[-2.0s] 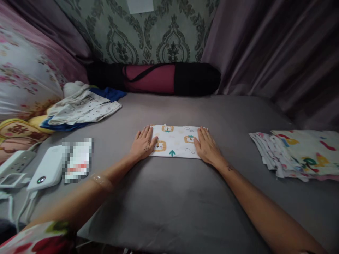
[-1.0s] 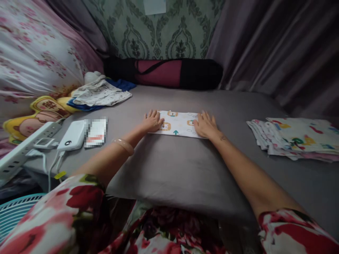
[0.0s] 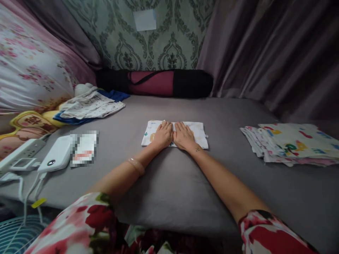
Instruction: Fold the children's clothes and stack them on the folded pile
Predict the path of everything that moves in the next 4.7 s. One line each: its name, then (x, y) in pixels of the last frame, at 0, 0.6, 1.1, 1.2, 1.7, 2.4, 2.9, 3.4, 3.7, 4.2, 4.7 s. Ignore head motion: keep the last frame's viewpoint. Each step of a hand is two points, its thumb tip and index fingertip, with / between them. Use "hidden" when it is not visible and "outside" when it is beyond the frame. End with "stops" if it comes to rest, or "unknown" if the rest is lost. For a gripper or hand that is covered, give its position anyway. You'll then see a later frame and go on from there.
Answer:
white lion-print baby cloth: (175, 134) (175, 134) (175, 134) (175, 134) (175, 134) (184, 107) (179, 140) stops
left hand: (172, 132)/(172, 125) (169, 129)/(165, 122) (161, 128)/(157, 122) (161, 127)/(158, 124) (155, 125)/(156, 123) (155, 105)/(156, 102) (155, 142)/(161, 138) (176, 136)/(175, 128) (176, 137)/(176, 129) (176, 136)/(176, 129) (176, 137)/(171, 128)
right hand: (174, 132)/(175, 124) (182, 130)/(184, 123) (190, 130)/(194, 124) (191, 130)/(194, 124) (192, 125)/(190, 123) (214, 110)/(209, 107) (204, 150)/(195, 145) (178, 137)/(178, 127) (178, 138)/(177, 129) (178, 138)/(177, 129) (180, 138)/(182, 129)

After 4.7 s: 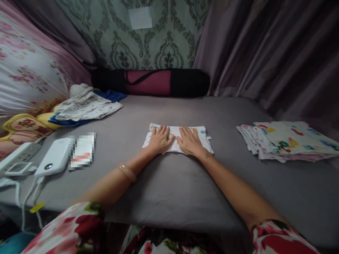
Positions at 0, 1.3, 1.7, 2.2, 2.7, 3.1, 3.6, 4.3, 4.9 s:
left hand: (174, 136)/(169, 128) (159, 133)/(156, 126) (157, 131)/(155, 126) (154, 130)/(154, 125) (149, 127)/(151, 123) (146, 128)/(150, 123) (147, 128)/(150, 124) (174, 137)/(175, 129) (167, 136)/(165, 128)
right hand: (178, 137)/(180, 128) (195, 135)/(197, 128) (191, 134)/(193, 127) (175, 136)/(175, 127) (161, 138)/(164, 128) (153, 137)/(155, 127) (158, 136)/(159, 126) (177, 137)/(177, 128) (187, 137)/(187, 129)

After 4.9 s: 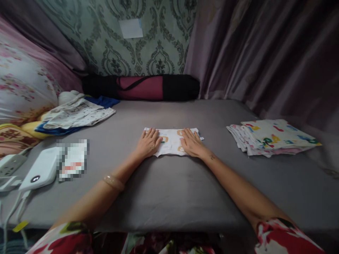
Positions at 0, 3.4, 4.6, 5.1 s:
white lion-print baby cloth: (172, 142) (291, 128) (230, 126) (230, 126)
left hand: (162, 139)/(160, 132) (264, 129)/(254, 132) (201, 142)/(199, 141) (154, 141)/(154, 144)
right hand: (181, 139)/(181, 131) (322, 123)/(323, 121) (251, 130)/(249, 126) unknown

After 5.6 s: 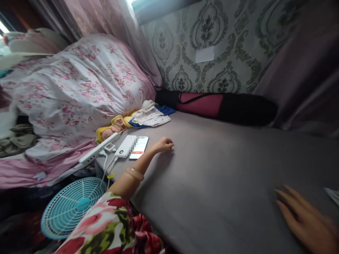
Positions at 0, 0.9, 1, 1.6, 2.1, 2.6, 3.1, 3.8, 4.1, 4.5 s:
white long-sleeved baby shirt with ties: (150, 118) (150, 118) (150, 118) (155, 118) (185, 130) (210, 146) (257, 169) (226, 183) (226, 178) (227, 179)
left hand: (174, 145)/(173, 147) (136, 124)/(136, 122) (137, 124)/(136, 122) (146, 114)/(145, 112) (189, 122)/(187, 121) (222, 133)/(218, 133) (227, 146)/(228, 140) (243, 169)/(236, 174) (224, 153)/(223, 156) (214, 179)/(207, 173)
right hand: (281, 202)/(272, 190) (256, 203)/(253, 189) (256, 203)/(253, 189) (256, 202)/(254, 189) (254, 198)/(251, 188) (219, 161)/(222, 157) (296, 168)/(285, 163) (249, 173)/(242, 165) (244, 167)/(242, 168) (250, 166)/(248, 168)

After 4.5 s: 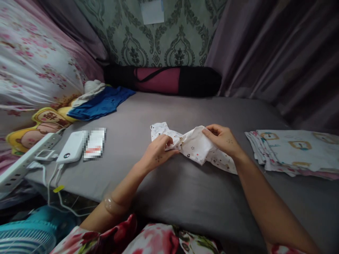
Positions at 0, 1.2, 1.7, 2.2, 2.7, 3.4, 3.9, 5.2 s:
white long-sleeved baby shirt with ties: (192, 145) (190, 150) (193, 149) (188, 123) (181, 108) (191, 105) (191, 100) (179, 154)
left hand: (177, 149)/(171, 146) (169, 129)/(169, 131) (177, 141)/(178, 140) (154, 95)/(155, 99) (155, 69)/(153, 74) (168, 66)/(167, 72) (167, 62)/(165, 67) (166, 122)/(164, 124)
right hand: (203, 130)/(202, 132) (205, 134)/(204, 138) (209, 133)/(209, 135) (223, 92)/(219, 99) (225, 65)/(218, 76) (221, 77)/(220, 82) (222, 69)/(220, 75) (195, 126)/(195, 129)

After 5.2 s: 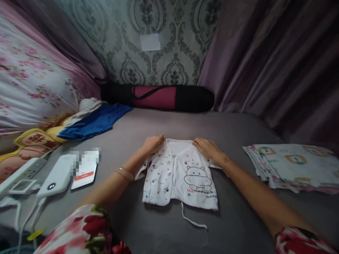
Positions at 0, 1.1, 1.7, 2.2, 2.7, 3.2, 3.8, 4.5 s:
white long-sleeved baby shirt with ties: (179, 174) (176, 149) (176, 149) (178, 150) stops
left hand: (164, 140)/(162, 141) (165, 127)/(164, 128) (194, 137)/(195, 135) (198, 139)/(197, 134) (200, 143)/(198, 134) (197, 143)/(196, 135) (201, 144)/(197, 134) (181, 128)/(182, 124)
right hand: (194, 143)/(194, 145) (185, 128)/(185, 129) (218, 152)/(219, 144) (227, 140)/(221, 136) (233, 150)/(229, 151) (196, 139)/(199, 136) (219, 147)/(222, 143) (194, 140)/(197, 134)

